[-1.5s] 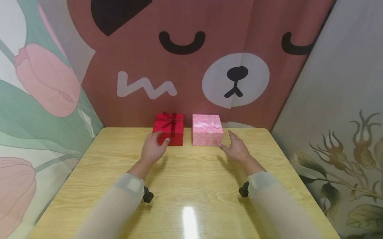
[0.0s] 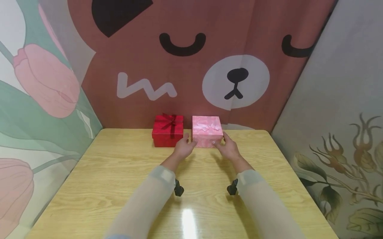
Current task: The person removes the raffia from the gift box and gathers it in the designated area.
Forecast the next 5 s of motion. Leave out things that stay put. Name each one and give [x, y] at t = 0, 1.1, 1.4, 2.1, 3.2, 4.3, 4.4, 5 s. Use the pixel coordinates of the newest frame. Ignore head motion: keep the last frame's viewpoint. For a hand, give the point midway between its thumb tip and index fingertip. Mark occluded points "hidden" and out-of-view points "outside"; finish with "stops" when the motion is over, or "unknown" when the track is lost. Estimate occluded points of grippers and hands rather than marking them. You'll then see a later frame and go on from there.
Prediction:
pink gift box base: [207, 141] [205, 143] [204, 145] [203, 149] [202, 158] [198, 167] [198, 167] [198, 161]
pink gift box lid with bow: [207, 125] [205, 127] [204, 128] [204, 132] [202, 142] [196, 150] stops
left hand: [193, 137] [194, 136] [193, 138] [191, 142] [189, 153] [181, 164] stops
right hand: [221, 136] [217, 136] [218, 138] [219, 142] [218, 153] [213, 162] stops

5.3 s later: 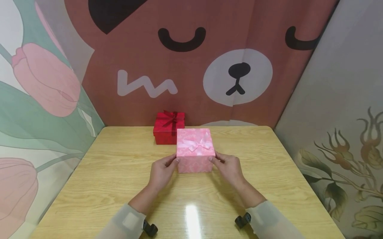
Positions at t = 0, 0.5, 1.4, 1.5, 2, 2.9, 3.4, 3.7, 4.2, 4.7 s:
pink gift box lid with bow: [195, 143] [194, 139] [183, 135] [182, 135] [175, 138] [158, 140] [148, 150] [143, 152] [139, 150] [138, 153]
left hand: [180, 157] [178, 152] [166, 147] [165, 146] [157, 146] [140, 146] [131, 147] [126, 147] [121, 151] [123, 157]
right hand: [213, 154] [212, 149] [202, 145] [201, 145] [195, 146] [178, 148] [168, 150] [163, 153] [155, 158] [154, 159]

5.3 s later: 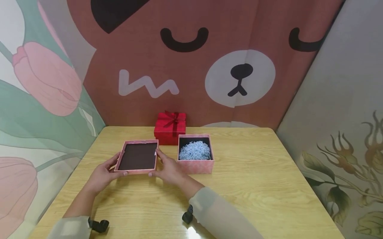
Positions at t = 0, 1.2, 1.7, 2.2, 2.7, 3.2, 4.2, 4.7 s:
left hand: [124, 162] [125, 161] [124, 159] [123, 156] [130, 149] [143, 149] [173, 148] [182, 151]
right hand: [153, 160] [153, 160] [152, 160] [153, 158] [154, 154] [163, 149] [188, 145] [189, 145]

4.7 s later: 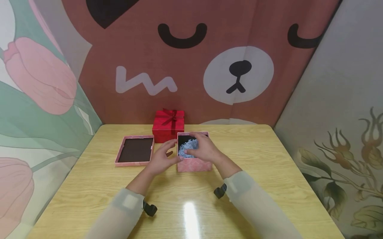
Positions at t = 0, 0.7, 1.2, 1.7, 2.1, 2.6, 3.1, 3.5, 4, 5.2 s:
light blue raffia bunch: [189, 148] [186, 147] [185, 147] [184, 148] [184, 151] [184, 151] [185, 151] [186, 148] [191, 147] [211, 134]
right hand: [188, 143] [186, 144] [185, 147] [184, 149] [182, 152] [183, 155] [183, 156] [185, 152] [187, 145] [211, 127]

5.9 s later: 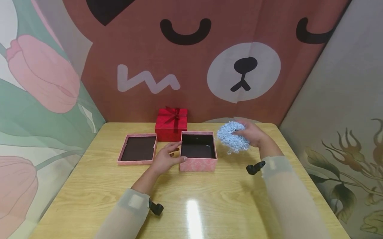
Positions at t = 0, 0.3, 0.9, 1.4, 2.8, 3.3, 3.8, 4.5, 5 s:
light blue raffia bunch: [233, 137] [240, 141] [249, 146] stops
right hand: [234, 128] [242, 132] [254, 136] [251, 140] [249, 134] [241, 131] [227, 136] [213, 149] [212, 150]

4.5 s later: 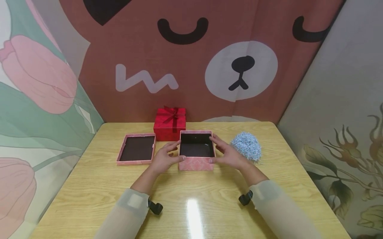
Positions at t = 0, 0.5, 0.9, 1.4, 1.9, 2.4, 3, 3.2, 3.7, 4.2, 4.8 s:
pink gift box base: [196, 151] [197, 151] [197, 151] [199, 150] [202, 149] [204, 146] [205, 143] [206, 141] [207, 138] [207, 133] [209, 130]
left hand: [184, 149] [184, 149] [184, 149] [187, 147] [191, 146] [193, 144] [195, 140] [195, 138] [196, 135] [197, 133] [199, 129]

